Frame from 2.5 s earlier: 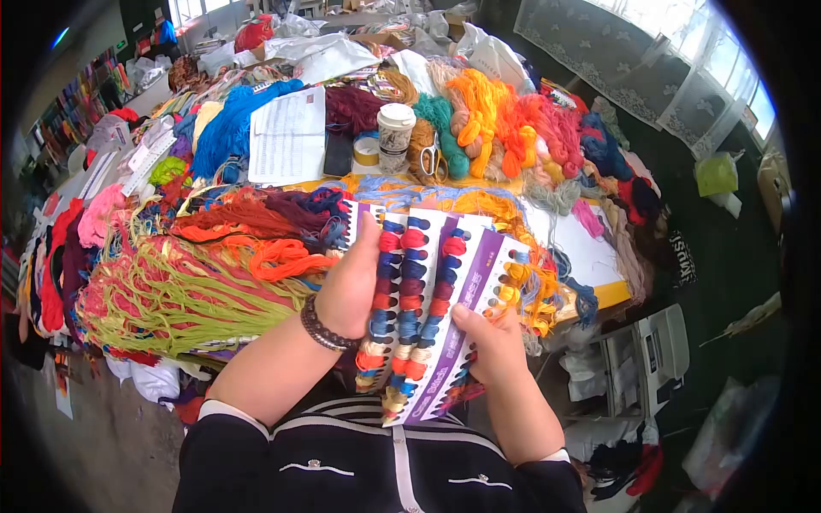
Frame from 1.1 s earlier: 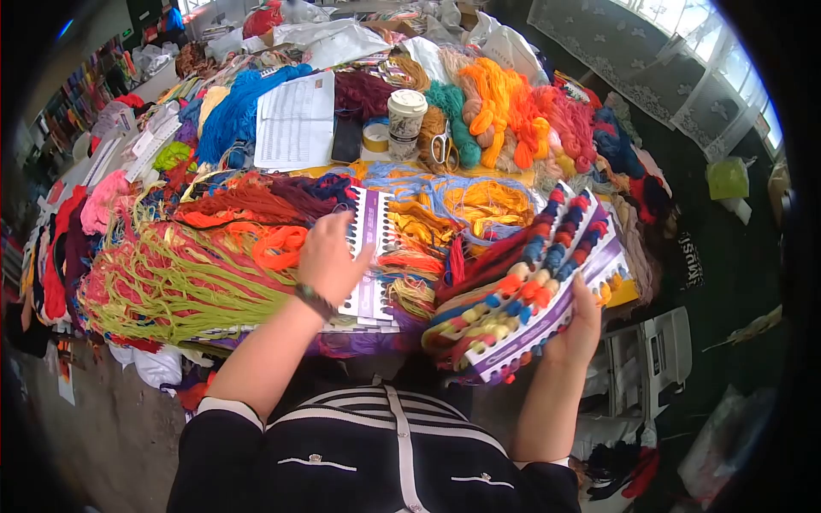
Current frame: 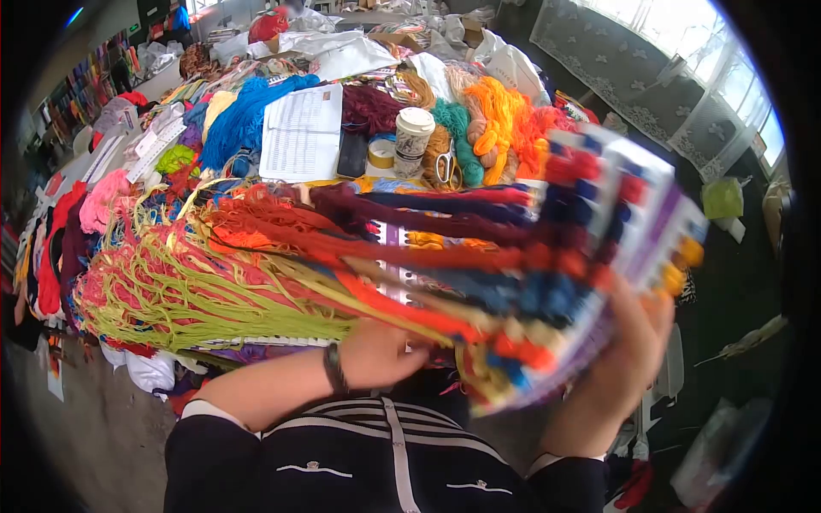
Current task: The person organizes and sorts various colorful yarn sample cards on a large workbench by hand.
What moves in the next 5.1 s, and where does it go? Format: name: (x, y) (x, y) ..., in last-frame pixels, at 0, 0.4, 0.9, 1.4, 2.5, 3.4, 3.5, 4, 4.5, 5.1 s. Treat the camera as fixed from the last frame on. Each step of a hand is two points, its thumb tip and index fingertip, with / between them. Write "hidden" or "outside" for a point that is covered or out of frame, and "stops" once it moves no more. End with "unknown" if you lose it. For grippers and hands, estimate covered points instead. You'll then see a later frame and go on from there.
stack of purple-and-white yarn sample cards: (593, 269) (647, 313) (652, 322) (479, 326) (491, 311) (567, 301) (623, 302) (648, 246) (424, 282) (419, 290)
purple-and-white yarn sample card: (545, 263) (507, 278) (460, 294) (418, 308) hidden hidden hidden hidden hidden hidden
purple-and-white yarn sample card: (391, 263) (391, 263) (391, 263) (391, 263) (391, 263) (391, 263) (391, 263) (369, 290) (363, 303) (362, 305)
left hand: (429, 349)/(429, 330) (348, 256)/(354, 224) (160, 232)/(181, 223) (396, 208)/(464, 212) (419, 312)/(474, 325) (339, 254)/(340, 241) (362, 284)/(359, 263) (362, 263)/(345, 256) (375, 258)/(368, 257) (383, 265)/(377, 261)
right hand: (616, 286)/(625, 246) (675, 297)/(666, 287) (687, 317)/(680, 302) (504, 321)/(499, 287) (520, 288)/(514, 272) (602, 287)/(589, 274) (652, 289)/(638, 271) (666, 247)/(654, 233) (443, 253)/(432, 251) (441, 264)/(430, 260)

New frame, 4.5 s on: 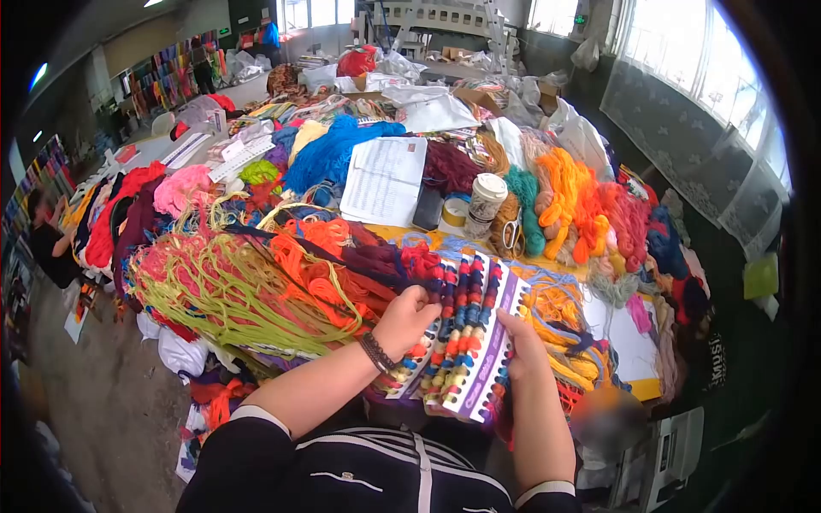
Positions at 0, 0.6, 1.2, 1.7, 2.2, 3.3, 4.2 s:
stack of purple-and-white yarn sample cards: (477, 336) (472, 342) (592, 333) (680, 372) (699, 386) (522, 375) (548, 370)
purple-and-white yarn sample card: (421, 344) (422, 345) (543, 321) hidden hidden (467, 366) (506, 356)
left hand: (438, 307)/(432, 305) (445, 314)/(441, 309) (452, 402)/(462, 393) (424, 306)/(434, 275) (266, 228)/(284, 228) (463, 298)/(485, 298) (453, 353)/(457, 350)
right hand: (499, 313)/(489, 309) (495, 322)/(486, 317) (622, 331)/(632, 301) (697, 366)/(688, 353) (714, 390)/(707, 376) (553, 363)/(550, 339) (588, 354)/(582, 339)

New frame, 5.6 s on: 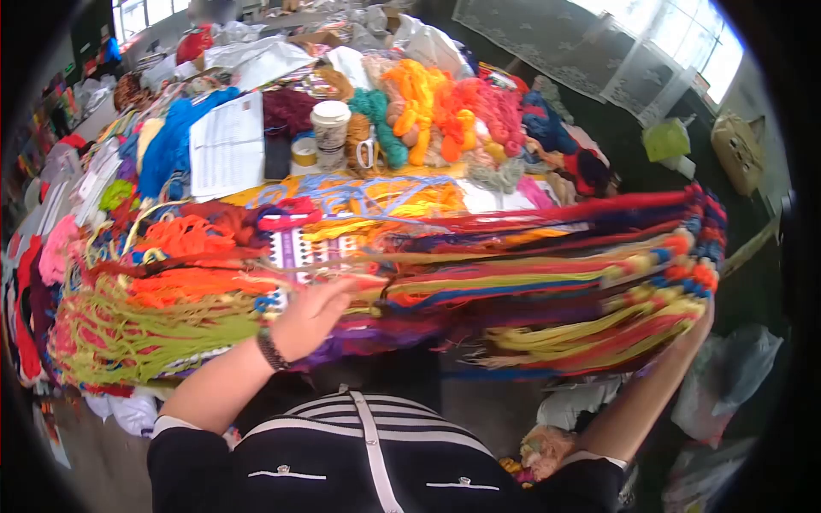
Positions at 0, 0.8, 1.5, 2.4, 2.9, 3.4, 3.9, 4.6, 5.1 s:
stack of purple-and-white yarn sample cards: (690, 256) (703, 267) (618, 345) (647, 375) (700, 218) (510, 196) stops
small dark blue yarn skein: (528, 259) (528, 259) (528, 259) (540, 101) (500, 133) stops
left hand: (347, 301)/(354, 284) (351, 285)/(354, 250) (501, 215)/(499, 217) (539, 95)/(530, 94) (484, 196)/(477, 183) (413, 263)/(405, 244) (404, 478)/(404, 483) (410, 511)/(410, 508) (334, 501)/(346, 499)
right hand: (706, 281)/(698, 259) (723, 266)/(719, 262) (634, 337)/(624, 334) (666, 372)/(655, 370) (710, 220)/(698, 213) (521, 209)/(535, 205) (552, 253)/(554, 240) (451, 388)/(436, 382) (337, 436)/(317, 402)

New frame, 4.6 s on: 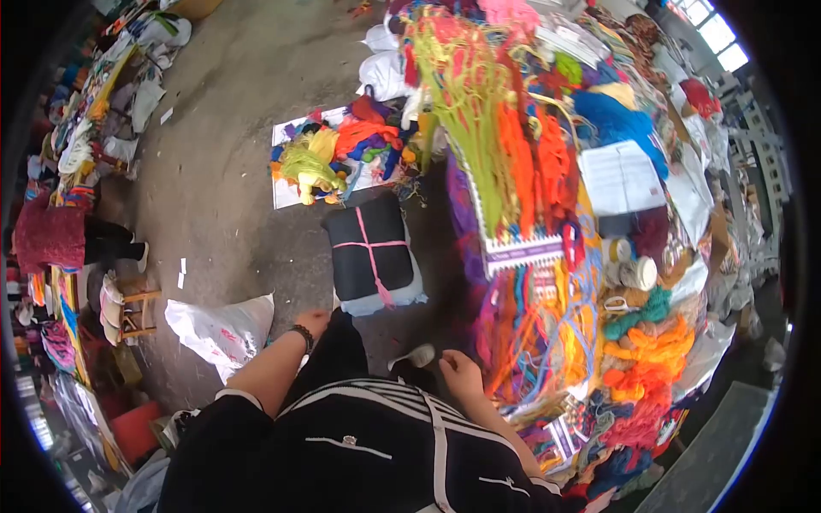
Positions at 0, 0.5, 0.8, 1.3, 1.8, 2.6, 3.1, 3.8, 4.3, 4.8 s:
purple-and-white yarn sample card: (523, 253) (523, 253) (523, 253) (523, 253) (523, 253) (541, 273) (697, 410) (615, 421) (638, 370) (631, 396)
stool with black cushion tied with pink ribbon: (372, 253) (372, 253) (378, 250) (442, 270) hidden hidden hidden hidden hidden hidden
left hand: (328, 315)/(329, 315) (336, 256)/(333, 264) (357, 247)/(352, 248) (462, 228)/(466, 224) (410, 274)/(415, 262) (467, 249)/(469, 250) (583, 289)/(579, 295) (674, 239)/(673, 239) (695, 327)/(696, 324) (685, 218)/(676, 204)
right hand: (443, 361)/(447, 351) (396, 268)/(423, 254) (401, 272)/(416, 261) (448, 287)/(447, 289) (423, 300)/(424, 299) (557, 268)/(559, 273) (701, 424)/(713, 428) (627, 437)/(625, 437) (646, 387)/(652, 373) (651, 405)/(656, 395)

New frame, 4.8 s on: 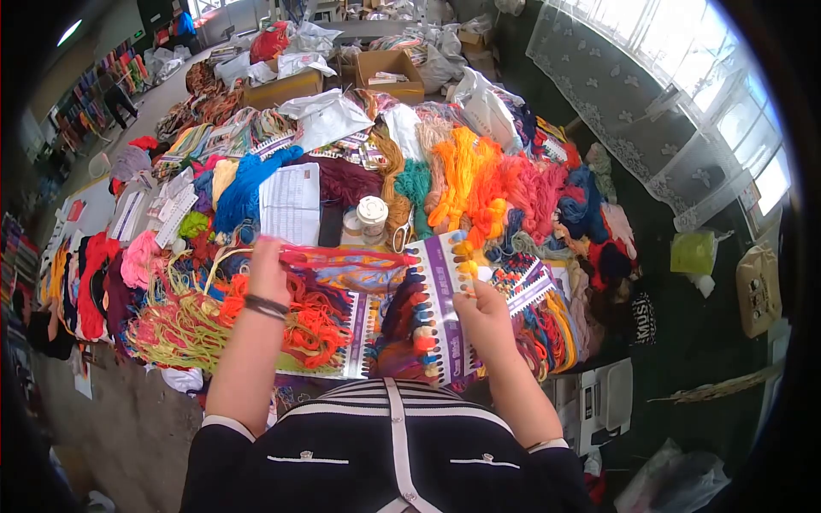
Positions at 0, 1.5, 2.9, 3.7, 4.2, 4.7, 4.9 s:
purple-and-white yarn sample card: (445, 308) (471, 295) (458, 262) (576, 313) (398, 300) (402, 295) (409, 288)
purple-and-white yarn sample card: (358, 333) (358, 333) (419, 261) (380, 280) (351, 295) (354, 297) (364, 284)
left hand: (284, 236)/(279, 228) (410, 336)/(409, 321) (356, 346)/(359, 329) (211, 326)/(225, 317) (328, 241)/(352, 220) (351, 258)/(377, 262) (341, 266)/(384, 261)
right hand: (454, 297)/(448, 285) (489, 289)/(489, 280) (457, 268)/(463, 245) (593, 299)/(582, 290) (404, 299)/(403, 282) (403, 290)/(401, 276) (411, 283)/(411, 271)

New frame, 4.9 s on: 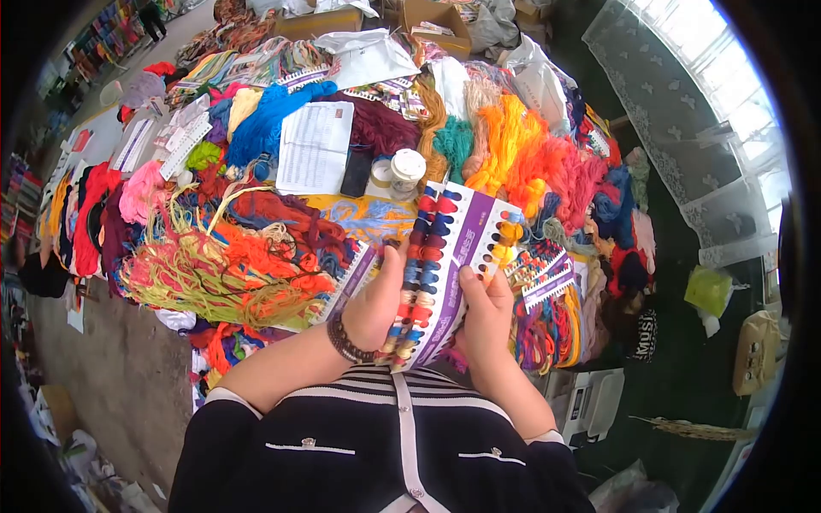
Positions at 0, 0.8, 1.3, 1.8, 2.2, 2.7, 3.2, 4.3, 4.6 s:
purple-and-white yarn sample card: (459, 276) (508, 295) (377, 287) (446, 247) (642, 317) (506, 298) (464, 303) (466, 312) (466, 310)
purple-and-white yarn sample card: (349, 280) (349, 280) (320, 246) (368, 241) (374, 257) (384, 288) (404, 347) (402, 361) (402, 330)
left hand: (387, 241)/(437, 240) (347, 290)/(337, 286) (351, 287)/(347, 287) (370, 339)/(371, 329) (304, 284)/(297, 258) (328, 237)/(339, 219) (391, 205)/(444, 200) (393, 287)/(442, 268) (413, 338)/(435, 333)
right hand: (465, 271)/(465, 257) (522, 293)/(525, 283) (374, 283)/(374, 275) (431, 262)/(446, 234) (649, 318)/(647, 307) (505, 303)/(518, 285) (458, 300)/(465, 272) (469, 299)/(475, 272) (470, 295)/(474, 275)

